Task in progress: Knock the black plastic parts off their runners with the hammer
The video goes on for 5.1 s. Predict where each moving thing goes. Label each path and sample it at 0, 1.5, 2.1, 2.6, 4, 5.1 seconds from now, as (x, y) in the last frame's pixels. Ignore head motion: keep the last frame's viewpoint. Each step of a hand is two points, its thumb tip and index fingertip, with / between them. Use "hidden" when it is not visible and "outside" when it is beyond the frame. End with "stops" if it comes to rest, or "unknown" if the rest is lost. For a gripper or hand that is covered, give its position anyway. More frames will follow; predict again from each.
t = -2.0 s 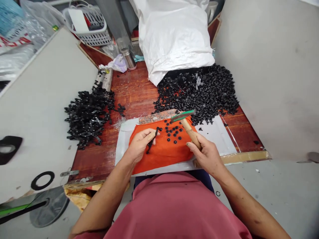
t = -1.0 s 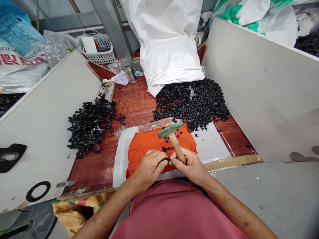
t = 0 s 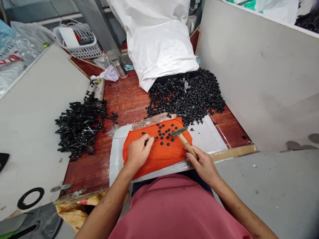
green-headed hammer with wooden handle: (187, 145) (175, 147) (198, 140) (197, 140) (177, 140) (191, 145)
black plastic runner with parts: (148, 139) (154, 142) (148, 141) (145, 141) (169, 171) (158, 144)
left hand: (155, 139)/(152, 145) (155, 142)/(156, 147) (145, 138)/(147, 134) (144, 149)/(158, 147) (171, 154)/(170, 153) (157, 135)/(157, 138)
right hand: (188, 153)/(185, 153) (184, 155)/(178, 141) (198, 146)/(197, 137) (197, 147)/(193, 142) (175, 152)/(173, 151) (196, 155)/(190, 151)

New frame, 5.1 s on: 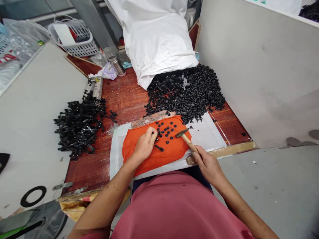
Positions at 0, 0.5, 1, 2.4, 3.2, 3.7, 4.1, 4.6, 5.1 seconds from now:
green-headed hammer with wooden handle: (189, 143) (188, 141) (177, 136) (196, 137) (198, 138) (190, 131) (182, 124) (172, 136) (196, 137)
black plastic runner with parts: hidden hidden hidden hidden (147, 91) (147, 103) (171, 144) (162, 152) (150, 130)
left hand: (156, 133)/(156, 136) (157, 134)/(157, 135) (157, 132)/(155, 134) (93, 95)/(94, 95) (148, 89)/(148, 91) (149, 101)/(146, 101) (169, 142)/(168, 145) (162, 147)/(168, 143) (150, 130)/(151, 132)
right hand: (194, 153)/(189, 148) (193, 151)/(188, 141) (183, 146)/(176, 133) (200, 144)/(196, 134) (200, 143)/(195, 136) unknown

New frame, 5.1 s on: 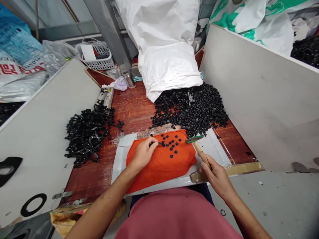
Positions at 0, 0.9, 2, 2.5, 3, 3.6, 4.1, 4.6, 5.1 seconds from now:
green-headed hammer with wooden handle: (201, 153) (197, 157) (178, 147) (176, 150) (190, 151) (193, 152) (192, 152) (193, 152) (175, 139)
black plastic runner with parts: (156, 143) (159, 143) (158, 143) (159, 143) (151, 149) (159, 140) stops
left hand: (156, 142)/(157, 145) (159, 146)/(161, 145) (159, 146)/(160, 146) (159, 146)/(160, 144) (150, 148)/(148, 145) (158, 133)/(159, 140) (158, 134)/(158, 141) stops
right hand: (201, 162)/(197, 156) (199, 164)/(195, 158) (184, 157)/(178, 144) (184, 158)/(178, 146) (196, 160)/(192, 148) (198, 161)/(194, 150) (198, 161)/(194, 150) (198, 160)/(194, 149) (180, 144)/(175, 132)

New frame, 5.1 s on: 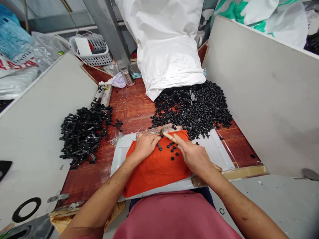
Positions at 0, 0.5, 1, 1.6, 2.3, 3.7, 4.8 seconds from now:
green-headed hammer with wooden handle: (176, 141) (177, 142) (177, 141) (192, 146) (196, 149) (199, 158) (186, 150)
black plastic runner with parts: (159, 142) (157, 141) (156, 135) (154, 141) (158, 141) (164, 153) (165, 155)
left hand: (159, 137)/(157, 144) (151, 134)/(152, 134) (158, 135)/(157, 132) (155, 138)/(161, 136) (163, 142)/(166, 130) (163, 143)/(162, 148) (163, 144)/(161, 145)
right hand: (181, 146)/(175, 133) (182, 146)/(176, 135) (182, 147)/(177, 136) (199, 154)/(192, 141) (202, 158)/(196, 146) (204, 166)/(197, 157) (193, 159)/(187, 145)

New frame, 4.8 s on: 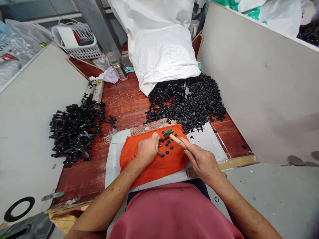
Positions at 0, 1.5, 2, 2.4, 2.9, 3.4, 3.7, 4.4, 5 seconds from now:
green-headed hammer with wooden handle: (180, 143) (184, 142) (191, 144) (195, 145) (197, 144) (197, 145) (198, 146) (197, 147) (193, 151)
black plastic runner with parts: (160, 149) (151, 143) hidden hidden hidden hidden hidden hidden hidden
black plastic runner with parts: hidden hidden hidden hidden (148, 128) (151, 149) (156, 161) (162, 160) (164, 161)
left hand: (158, 138)/(156, 140) (144, 131)/(144, 131) (131, 109)/(131, 108) (159, 109)/(160, 108) (152, 123)/(146, 116) (152, 140)/(151, 138) (156, 153)/(156, 155) (161, 149)/(161, 153) (162, 150)/(161, 150)

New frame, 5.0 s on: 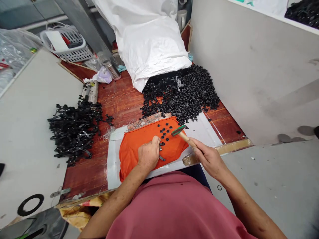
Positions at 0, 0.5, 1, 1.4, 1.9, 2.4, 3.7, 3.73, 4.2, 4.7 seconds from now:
green-headed hammer with wooden handle: (188, 140) (182, 146) (183, 146) (186, 142) (185, 142) (178, 137) (186, 140) (186, 140) (184, 141) (183, 141)
black plastic runner with parts: (161, 152) (161, 152) (156, 148) (154, 135) (155, 137) (155, 136) (159, 137) (160, 137) (156, 137) (159, 137)
left hand: (158, 142)/(158, 143) (158, 142)/(158, 142) (155, 146)/(157, 144) (156, 135)/(150, 136) (156, 136)/(152, 138) (157, 136)/(152, 139) (158, 139)/(158, 138) (158, 139)/(158, 139) (155, 139)/(156, 142) (158, 140)/(157, 142)
right hand: (195, 148)/(188, 138) (187, 156)/(180, 142) (188, 153)/(183, 141) (191, 150)/(187, 138) (190, 150)/(186, 139) (185, 146)/(179, 133) (191, 147)/(187, 136) (191, 148)/(187, 136) (189, 149)/(185, 137) (188, 148)/(184, 137)

